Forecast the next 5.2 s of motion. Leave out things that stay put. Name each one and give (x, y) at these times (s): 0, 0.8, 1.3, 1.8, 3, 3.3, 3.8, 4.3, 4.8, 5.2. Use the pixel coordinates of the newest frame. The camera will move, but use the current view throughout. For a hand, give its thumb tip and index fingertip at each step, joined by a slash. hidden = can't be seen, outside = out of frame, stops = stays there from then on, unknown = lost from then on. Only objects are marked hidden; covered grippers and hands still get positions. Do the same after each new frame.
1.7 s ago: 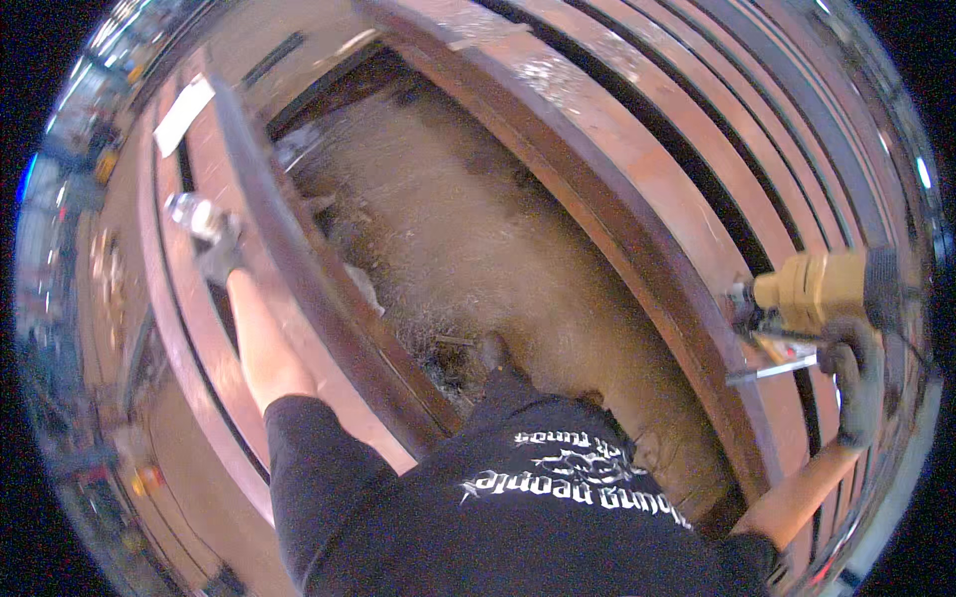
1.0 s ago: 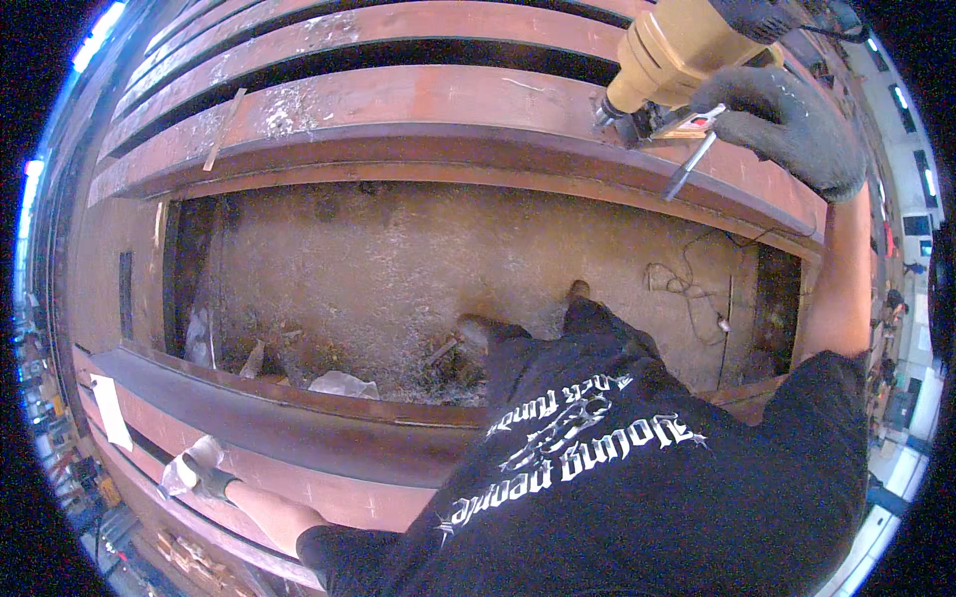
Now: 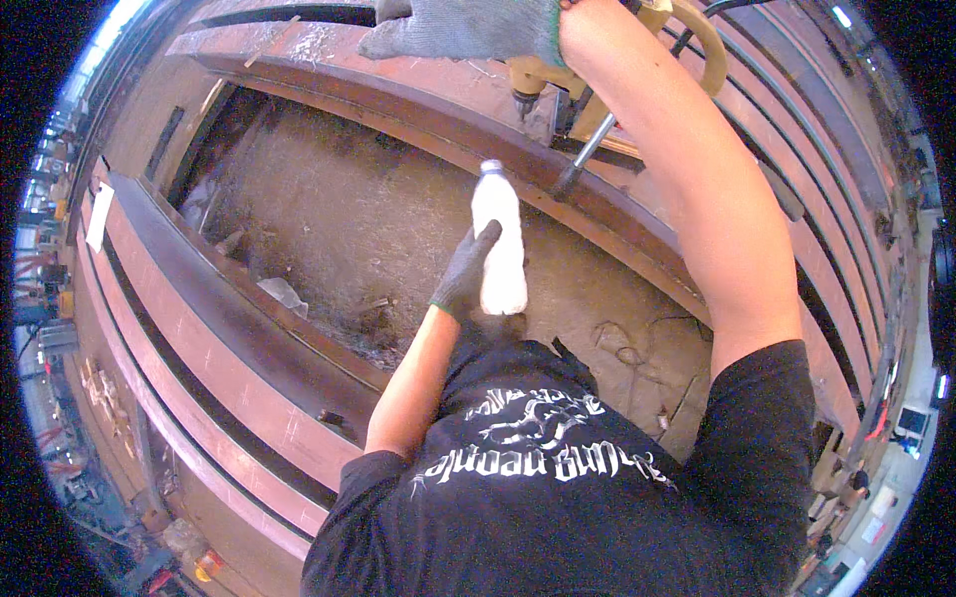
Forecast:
plastic bottle of white coolant: (499, 242) (519, 245) (522, 242) (514, 249) (538, 276) (539, 277) (537, 277) (547, 281) (541, 289) (542, 287)
three-spoke drill feed handle: (635, 90) (581, 76) (599, 73) (586, 74) (662, 92) (661, 91) (647, 82) (646, 82) (664, 93) (669, 91)
left hand: (492, 221)/(508, 226) (518, 222)/(533, 239) (522, 219)/(538, 236) (513, 227)/(530, 243) (529, 49)/(497, 27) (529, 50)/(497, 25) (531, 5)/(476, 19) (545, 9)/(492, 22) (566, 37)/(502, 15) (567, 38)/(518, 9)
right hand: (371, 33)/(409, 35) (360, 42)/(408, 39) (386, 31)/(434, 26) (359, 32)/(410, 24) (523, 297)/(528, 287) (525, 302)/(529, 292) (525, 298)/(529, 274) (538, 286)/(537, 262) (533, 282)/(532, 297) (532, 293)/(533, 275)

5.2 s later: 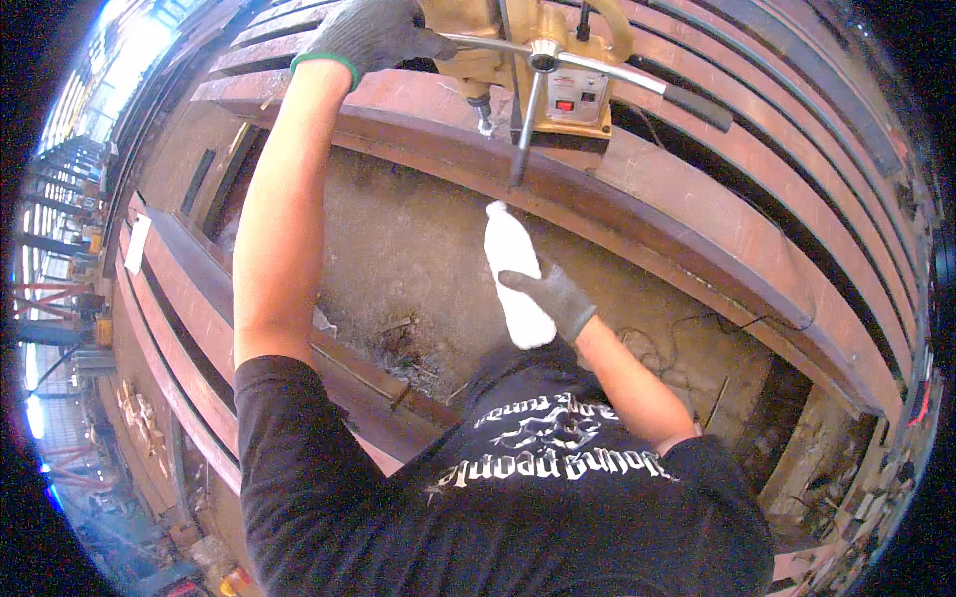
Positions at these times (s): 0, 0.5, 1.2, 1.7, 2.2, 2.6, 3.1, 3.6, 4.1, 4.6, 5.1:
plastic bottle of white coolant: (517, 278) (485, 302) (508, 283) (513, 269) (508, 264) (507, 256) (509, 247) (436, 206) (480, 262) (511, 249) (523, 252)
three-spoke drill feed handle: (544, 55) (530, 60) (525, 57) (531, 57) (537, 57) (537, 59) (534, 58) (523, 57) (531, 44) (527, 59) (523, 63)
left hand: (450, 45)/(413, 35) (487, 20)/outside (440, 48)/(398, 49) (455, 47)/(420, 39) (444, 34)/(420, 53) (437, 39)/(411, 61) (439, 37)/(411, 60) (435, 204)/(425, 183) (479, 246)/(480, 237) (506, 229)/(524, 235) (518, 227)/(535, 240)
right hand: (503, 282)/(511, 270) (473, 320)/(479, 273) (492, 288)/(503, 267) (499, 261)/(507, 274) (495, 253)/(501, 269) (494, 247)/(498, 263) (495, 243)/(498, 246) (429, 186)/(440, 168) (285, 114)/(323, 85) (305, 127)/(340, 92) (284, 118)/(323, 96)

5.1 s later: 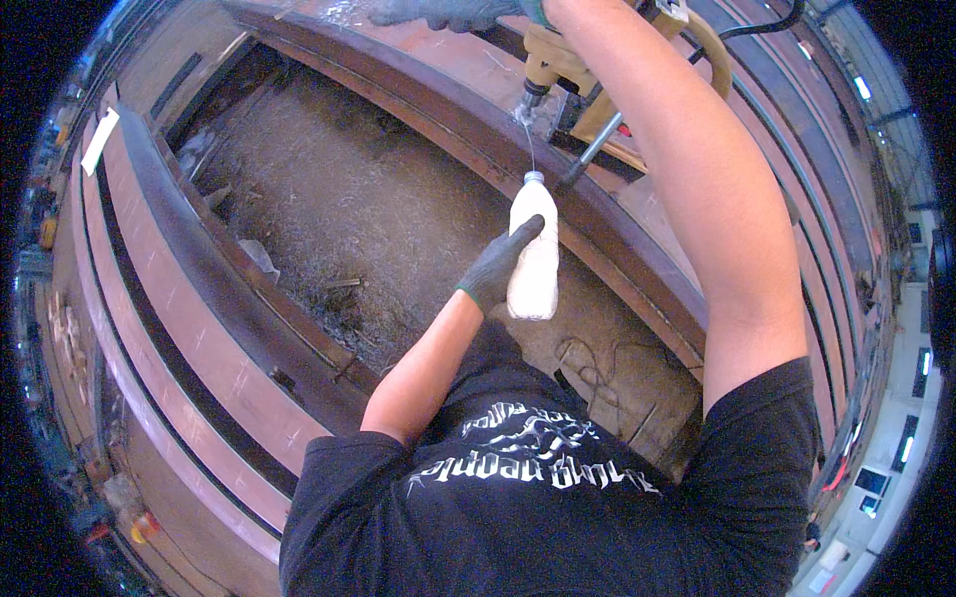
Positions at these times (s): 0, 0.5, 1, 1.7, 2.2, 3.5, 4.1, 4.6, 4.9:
three-spoke drill feed handle: (651, 82) (609, 85) (647, 87) (632, 75) (631, 78) (629, 84) (628, 89) stops
right hand: (382, 9)/(422, 9) (365, 36)/(394, 21) (428, 1)/outside (404, 18)/(433, 6) (401, 21)/(431, 5) (401, 29)/(431, 15) (400, 34)/(441, 26) stops

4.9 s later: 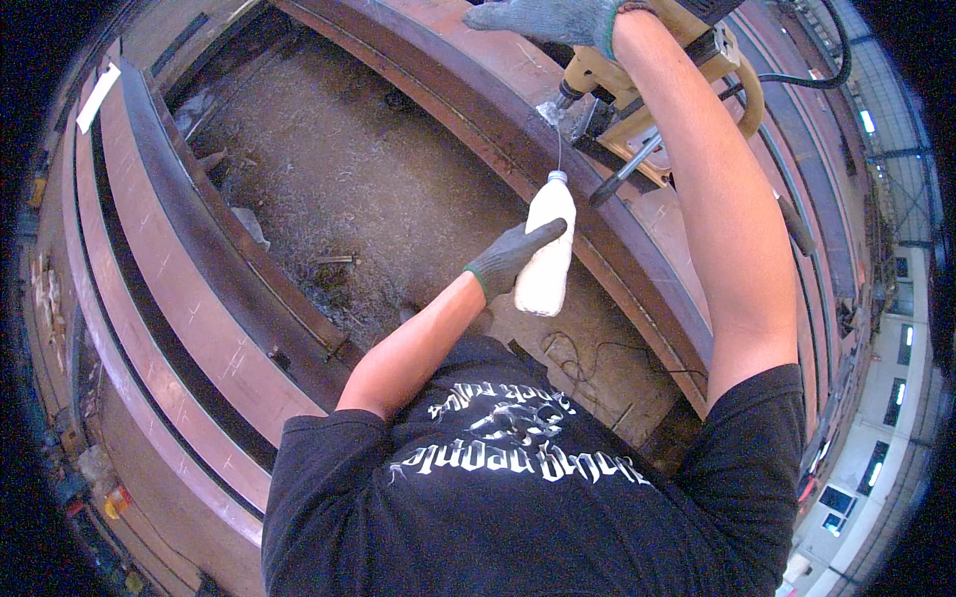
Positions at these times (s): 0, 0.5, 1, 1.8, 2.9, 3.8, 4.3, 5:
three-spoke drill feed handle: (678, 118) (676, 118) (678, 121) (680, 108) (699, 105) stops
right hand: (474, 12)/(505, 6) (471, 11)/(505, 8) (471, 12)/(505, 11) (473, 12)/(502, 16) (463, 14)/(494, 8) (473, 21)/(499, 18) (472, 25)/(499, 20) (469, 22)/(496, 25)

